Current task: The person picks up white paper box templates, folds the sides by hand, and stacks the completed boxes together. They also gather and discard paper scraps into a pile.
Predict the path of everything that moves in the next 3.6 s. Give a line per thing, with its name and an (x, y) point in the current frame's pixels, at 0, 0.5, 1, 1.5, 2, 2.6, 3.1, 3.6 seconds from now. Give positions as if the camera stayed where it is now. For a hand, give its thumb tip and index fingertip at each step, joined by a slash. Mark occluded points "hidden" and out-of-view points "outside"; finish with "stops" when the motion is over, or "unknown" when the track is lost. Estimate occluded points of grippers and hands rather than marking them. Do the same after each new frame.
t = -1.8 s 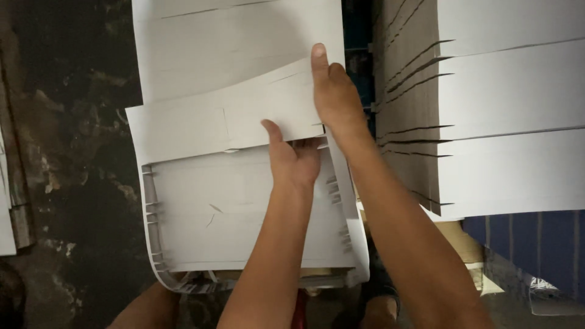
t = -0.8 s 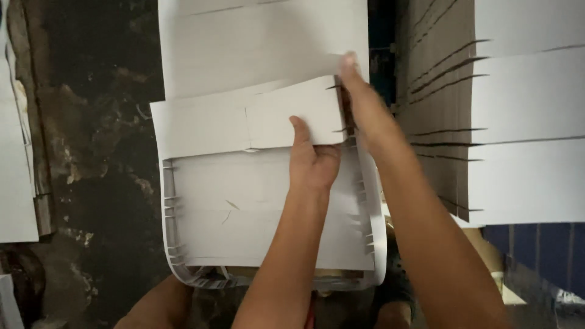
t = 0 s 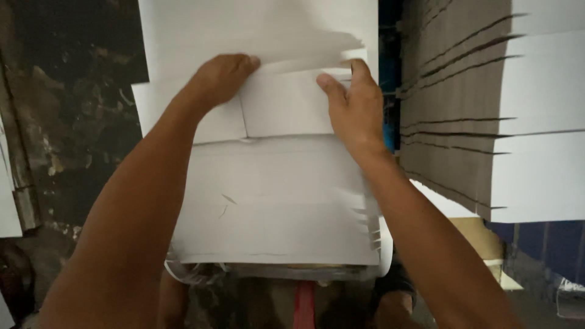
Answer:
white paper offcut frame: (382, 219) (389, 228) (389, 233) (387, 228) (373, 178) (364, 187) (375, 190) (367, 203)
left hand: (254, 58)/(246, 62) (258, 62)/(252, 67) (272, 54)/(253, 80) (275, 49)/(261, 71) (260, 59)/(251, 73) (250, 57)/(246, 76) (252, 63)/(252, 66) (250, 57)/(251, 63)
right hand: (320, 79)/(347, 69) (330, 75)/(350, 65) (323, 71)/(342, 76) (316, 80)/(336, 85) (292, 69)/(325, 60) (248, 113)/(292, 92) (243, 109)/(282, 86) (240, 111)/(276, 90)

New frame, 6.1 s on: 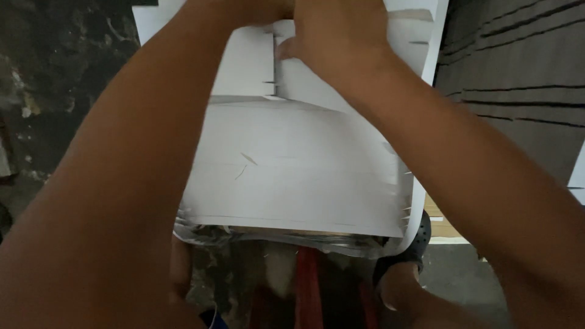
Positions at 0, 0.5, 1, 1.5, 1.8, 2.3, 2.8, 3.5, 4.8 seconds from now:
bundle of white box blanks: (343, 69) (335, 59) (382, 67) (327, 111) (312, 123) (274, 148) (280, 149) outside (207, 325)
right hand: (279, 51)/(305, 29) (270, 26)/(313, 17) (331, 12)/(356, 33) (367, 55)/(366, 109) (363, 109)/(340, 104) (287, 154)/(295, 126) (296, 175)/(300, 151) outside outside

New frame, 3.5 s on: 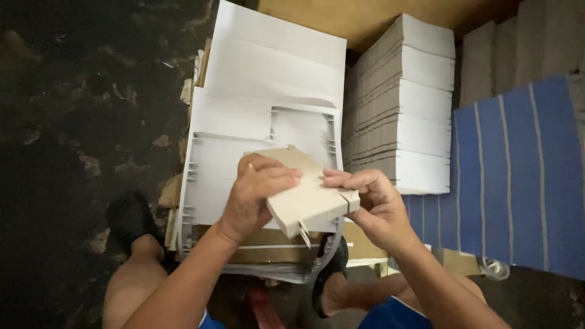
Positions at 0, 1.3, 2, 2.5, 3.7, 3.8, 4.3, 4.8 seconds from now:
bundle of white box blanks: (302, 189) (277, 180) (279, 179) (286, 191) (306, 199) (307, 200) (309, 209) (282, 157)
thin paper slivers: (304, 235) (309, 242) (308, 242) (310, 253) (328, 187) (320, 184) (328, 179) (368, 155)
left hand: (296, 195)/(296, 183) (285, 197)/(291, 197) (289, 199)/(294, 199) (288, 204)/(297, 203) (302, 209)/(294, 200) (303, 209)/(295, 201) (302, 213)/(295, 200) (280, 159)/(272, 148)
right hand: (338, 206)/(344, 187) (346, 208)/(343, 202) (347, 207)/(346, 208) (344, 192)/(344, 193) (320, 193)/(319, 183) (321, 188)/(319, 184) (333, 166)/(330, 176) (364, 155)/(356, 149)

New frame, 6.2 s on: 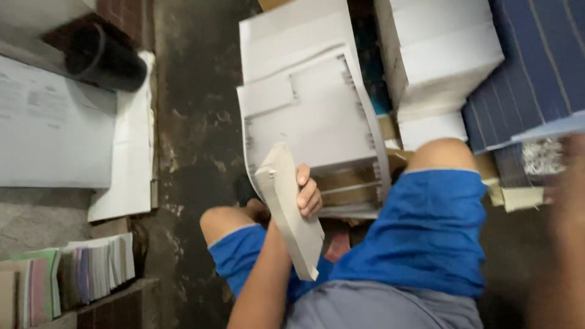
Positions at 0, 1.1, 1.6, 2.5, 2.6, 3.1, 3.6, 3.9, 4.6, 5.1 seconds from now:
bundle of white box blanks: (291, 210) (303, 236) (323, 218) (332, 198) (331, 199) (325, 208) (323, 210) stops
left hand: (282, 180)/(300, 184) (313, 182)/(329, 186) (312, 197)/(334, 175) (331, 189)/(323, 174) (329, 191)/(321, 178) (322, 198)/(317, 185) (319, 199)/(315, 184) stops
right hand: (554, 159)/(547, 170) (304, 214)/(293, 190) (331, 197)/(328, 170) (366, 167)/(368, 154) (365, 168)/(364, 160) (353, 175)/(349, 171) (345, 180)/(346, 174) (340, 186)/(342, 173) (338, 190)/(338, 175) (337, 192)/(340, 178)

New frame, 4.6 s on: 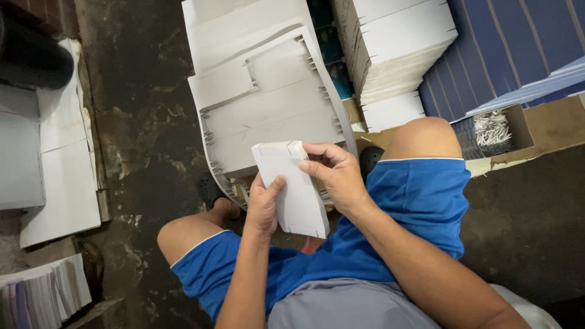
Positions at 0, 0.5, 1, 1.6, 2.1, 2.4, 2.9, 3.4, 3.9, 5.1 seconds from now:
bundle of white box blanks: (291, 189) (291, 189) (288, 183) (295, 177) (278, 177) (273, 173) (484, 49) (402, 110) (402, 102) (402, 102)
left hand: (282, 177)/(282, 163) (282, 178)/(281, 164) (283, 181)/(277, 166) (281, 175)/(271, 160) (267, 172)/(263, 159) (245, 171)/(241, 158) (213, 133)/(220, 137) (365, 125)/(363, 124) (387, 116)/(377, 119) (275, 86)/(261, 67)
right hand: (303, 165)/(302, 150) (302, 167)/(304, 152) (301, 164)/(306, 155) (307, 157)/(311, 146) (284, 185)/(293, 159) (302, 185)/(309, 162) (461, 94)/(470, 83) (405, 131)/(409, 130) (420, 124)/(427, 125) (423, 126)/(422, 128)

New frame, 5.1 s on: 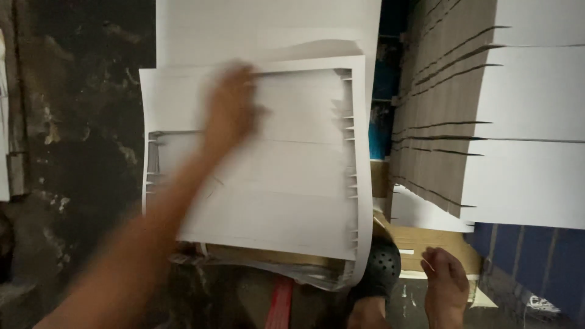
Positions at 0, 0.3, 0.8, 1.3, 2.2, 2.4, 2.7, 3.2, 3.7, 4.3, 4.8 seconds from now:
bundle of white box blanks: (187, 103) (219, 115) (204, 106) (223, 215) outside outside outside outside outside outside outside
white paper offcut frame: (363, 169) (365, 180) (362, 169) (347, 200) (292, 207) (289, 208) (288, 214) (292, 220) (270, 220) (266, 194) (276, 180)
left hand: (264, 124)/(253, 83) (233, 113)/(236, 70) (221, 111)/(222, 69) (223, 154)/(221, 126) (190, 284)/(230, 261) (192, 297)/(223, 267) (183, 305)/(228, 287) (187, 307)/(238, 289) (182, 271)/(225, 279) (186, 298)/(260, 302) (181, 293)/(207, 262)
right hand: (443, 257)/(438, 253) (425, 248)/(419, 242) (420, 244)/(415, 238) outside/(438, 271) outside/(276, 323) outside/(282, 314) outside/(280, 311) (291, 324)/(279, 303) (327, 304)/(296, 282) (345, 315)/(316, 275) (286, 322)/(282, 277)

